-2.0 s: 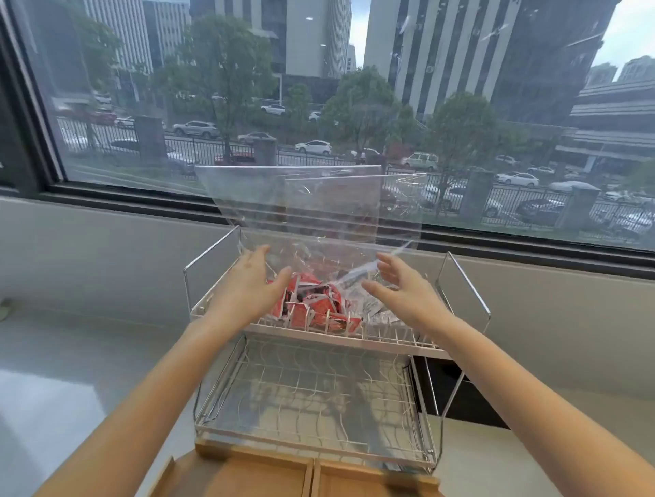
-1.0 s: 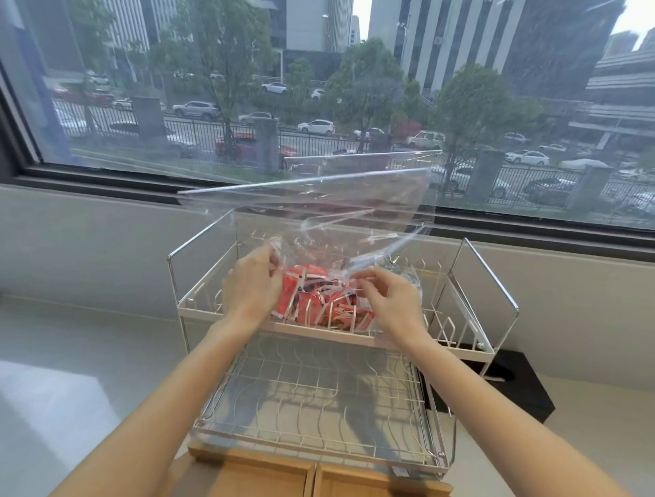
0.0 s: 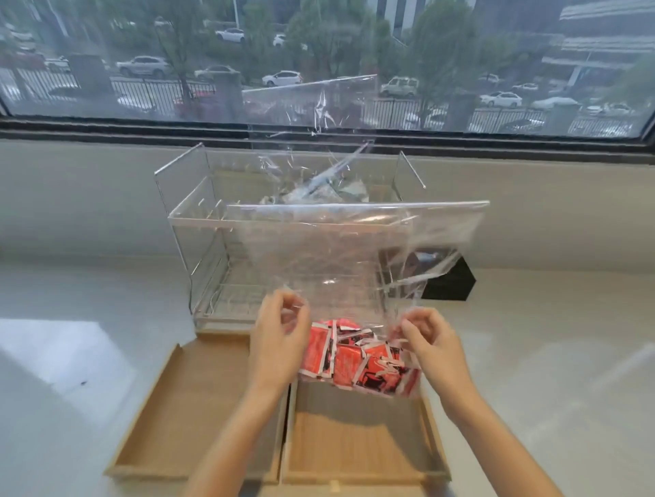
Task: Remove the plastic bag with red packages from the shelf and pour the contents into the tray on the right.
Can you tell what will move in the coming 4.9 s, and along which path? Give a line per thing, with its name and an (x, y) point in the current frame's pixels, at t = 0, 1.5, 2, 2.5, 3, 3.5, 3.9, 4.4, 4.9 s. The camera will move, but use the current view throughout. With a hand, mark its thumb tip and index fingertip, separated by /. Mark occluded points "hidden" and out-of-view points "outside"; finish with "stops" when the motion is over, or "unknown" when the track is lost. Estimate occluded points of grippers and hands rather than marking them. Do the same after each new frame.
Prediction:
clear plastic bag for red packets: (353, 292) (355, 375) (348, 400) (355, 405) (354, 395) (356, 394) (353, 384) (352, 381) (356, 367)
bunch of red packets: (356, 358) (344, 426) (341, 428) (346, 429) (348, 438) (351, 436) stops
left hand: (307, 305)/(309, 307) (286, 342)/(286, 337) (310, 357)/(313, 346) (316, 359)/(311, 354) (327, 352)/(319, 335) (309, 320)/(326, 321) (275, 309)/(306, 314) (257, 306)/(287, 318) (251, 301)/(281, 313)
right hand: (401, 321)/(400, 318) (496, 273)/(485, 267) (308, 346)/(308, 362) (315, 361)/(310, 367) (344, 294)/(339, 298) (352, 332)/(342, 339) (362, 297)/(361, 306) (391, 317)/(393, 339) (411, 283)/(402, 292)

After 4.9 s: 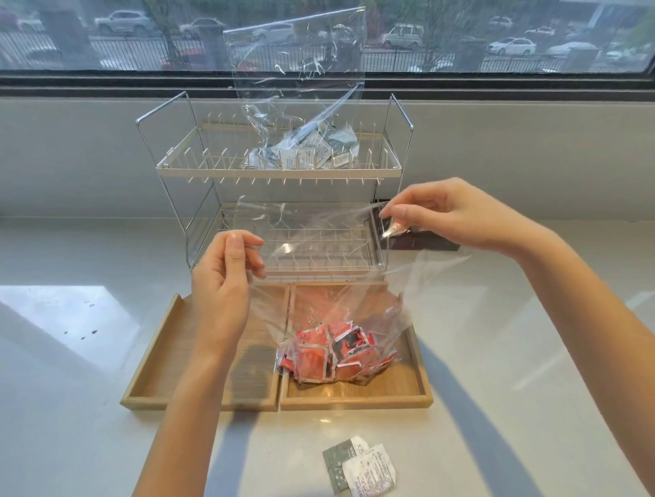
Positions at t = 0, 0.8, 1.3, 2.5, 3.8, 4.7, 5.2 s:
clear plastic bag for red packets: (338, 292) (334, 288) (350, 297) (340, 302) (351, 325) (353, 279) (349, 250)
bunch of red packets: (336, 354) (335, 353) (335, 356) (346, 358) (349, 341) (351, 312) (345, 319)
left hand: (236, 234)/(264, 244) (227, 225)/(244, 217) (276, 269)/(269, 235) (309, 361)/(292, 331) (280, 348)/(290, 338) (270, 248)/(277, 253) (258, 180)/(261, 186)
right hand: (391, 213)/(383, 224) (446, 253)/(437, 234) (367, 356)/(374, 337) (386, 365)/(386, 346) (423, 329)/(414, 328) (434, 235)/(434, 239) (444, 173)/(445, 188)

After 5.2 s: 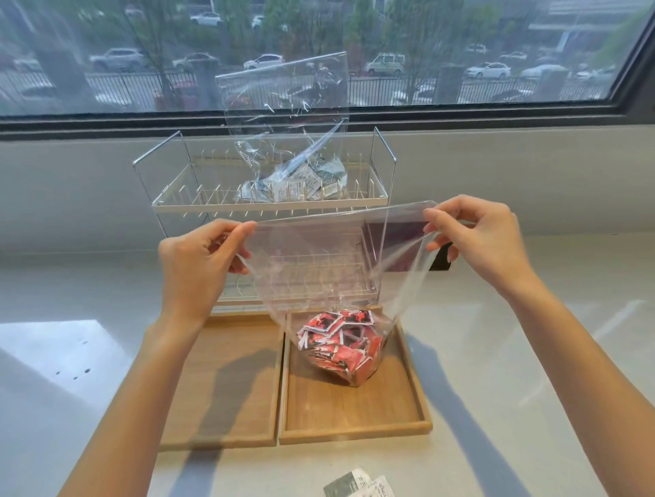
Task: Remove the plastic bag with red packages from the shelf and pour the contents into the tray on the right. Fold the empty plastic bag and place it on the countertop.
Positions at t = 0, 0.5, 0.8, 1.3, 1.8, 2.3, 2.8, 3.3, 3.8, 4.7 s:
clear plastic bag for red packets: (340, 282) (334, 240) (332, 226) (327, 244) (331, 331) (331, 343) (332, 330) (323, 323) (327, 333) (323, 352)
bunch of red packets: (341, 345) (354, 367) stops
left hand: (250, 220)/(253, 224) (230, 161)/(239, 172) (229, 154)/(238, 159) (229, 256)/(239, 261) (263, 395)/(261, 404) (261, 391)/(276, 406) (259, 328)/(256, 327) (248, 322)/(255, 321) (248, 329)/(262, 341) (248, 314)/(255, 317)
right hand: (425, 206)/(427, 220) (428, 145)/(428, 159) (434, 137)/(433, 150) (429, 220)/(419, 223) (408, 370)/(406, 372) (405, 372)/(402, 377) (391, 307)/(394, 300) (394, 313)/(390, 309) (400, 315)/(394, 329) (411, 305)/(405, 290)

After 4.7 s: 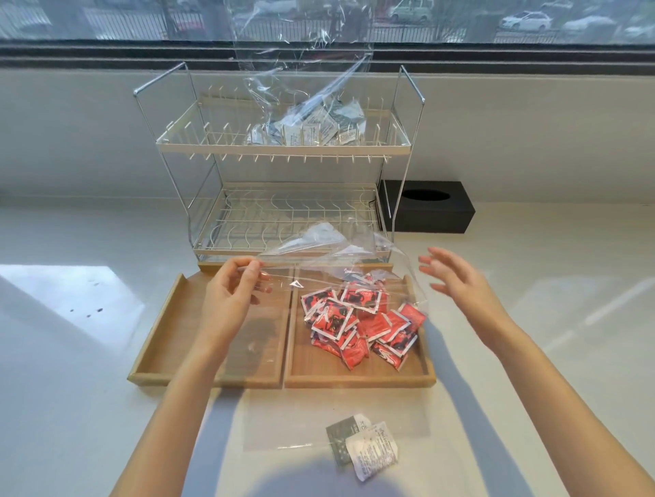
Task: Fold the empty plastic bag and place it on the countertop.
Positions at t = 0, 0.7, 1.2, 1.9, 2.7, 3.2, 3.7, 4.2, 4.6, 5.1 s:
clear plastic bag for red packets: (333, 302) (337, 299) (321, 268) (330, 307) (407, 277) (477, 271) (441, 279) (438, 286) (442, 271) (456, 270)
left hand: (257, 260)/(264, 263) (254, 259)/(264, 260) (231, 251)/(244, 251) (239, 253)/(237, 246) (340, 255)/(352, 228) (427, 200)/(427, 229) (425, 230)/(399, 214) (438, 276)/(429, 257) (443, 261)/(432, 236) (380, 198)/(369, 161)
right hand: (427, 261)/(421, 247) (374, 221)/(366, 230) (435, 195)/(416, 197) (413, 284)/(419, 261) (513, 228)/(512, 211) (578, 183)/(587, 183) (512, 222)/(510, 222) (454, 264)/(458, 242) (452, 255)/(458, 227) (406, 202)/(409, 162)

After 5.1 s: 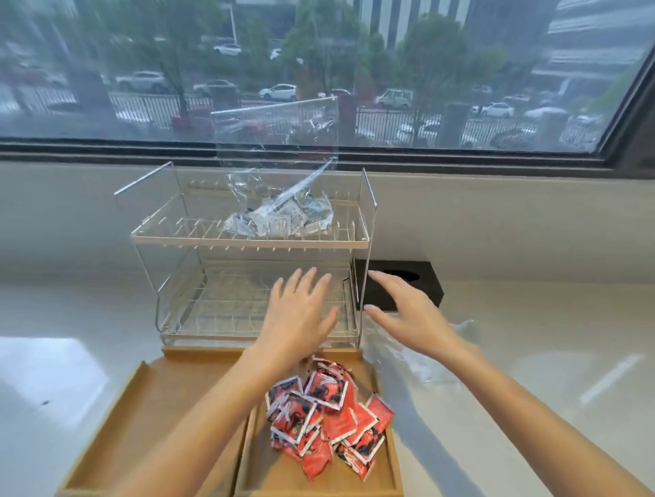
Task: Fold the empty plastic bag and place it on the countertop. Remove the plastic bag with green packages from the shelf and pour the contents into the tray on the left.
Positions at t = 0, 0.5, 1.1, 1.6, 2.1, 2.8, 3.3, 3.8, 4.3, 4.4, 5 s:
clear plastic bag of green and white packets: (278, 179) (278, 179) (282, 181) (278, 152) (259, 169) (277, 380) (270, 390) (259, 414) (259, 420) stops
left hand: (335, 297)/(327, 259) (247, 195)/(235, 171) (245, 181)/(239, 192) (225, 151)/(222, 150) (172, 167)/(160, 170) (212, 376)/(213, 361) (193, 332)/(199, 329) (209, 349)/(216, 347) (218, 351)/(223, 342) (219, 354)/(224, 334) (217, 365)/(213, 344)
right hand: (360, 300)/(363, 261) (305, 203)/(312, 177) (310, 202)/(339, 190) (316, 176)/(317, 170) (324, 210)/(323, 198) (329, 399)/(326, 374) (394, 236)/(375, 227) (210, 341)/(223, 363) (221, 360)/(219, 375) (222, 363)/(222, 373) (231, 354)/(232, 369)

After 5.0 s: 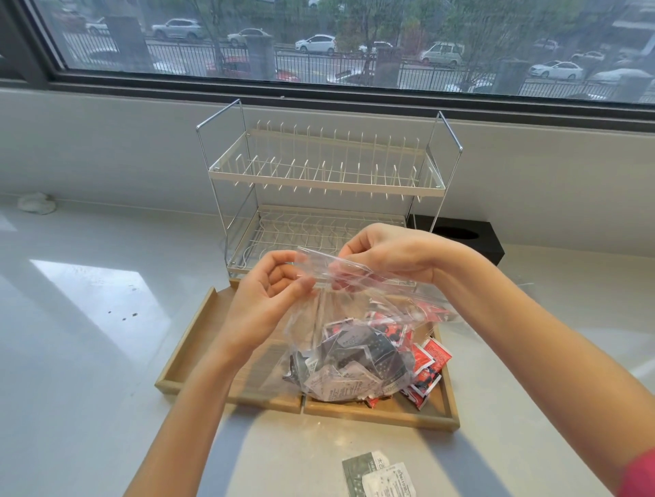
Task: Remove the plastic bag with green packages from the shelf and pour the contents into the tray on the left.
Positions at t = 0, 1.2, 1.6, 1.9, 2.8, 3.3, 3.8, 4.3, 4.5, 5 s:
clear plastic bag of green and white packets: (353, 333) (353, 324) (352, 317) (356, 311) (352, 314) (347, 315) (346, 315) (290, 318) (277, 336) (261, 333)
left hand: (313, 282)/(309, 262) (314, 264)/(326, 252) (303, 257)/(316, 224) (303, 257)/(316, 225) (275, 233)/(289, 219) (322, 352)/(284, 302) (316, 380)/(291, 330) (258, 355)/(225, 324) (232, 365)/(218, 347) (217, 398)/(215, 344)
right hand: (328, 272)/(332, 284) (380, 224)/(376, 233) (386, 233)/(374, 260) (412, 202)/(409, 214) (468, 232)/(472, 211) (389, 372)/(398, 335) (388, 366)/(391, 341) (346, 344)/(346, 323) (334, 350)/(338, 331) (325, 345)/(324, 328)

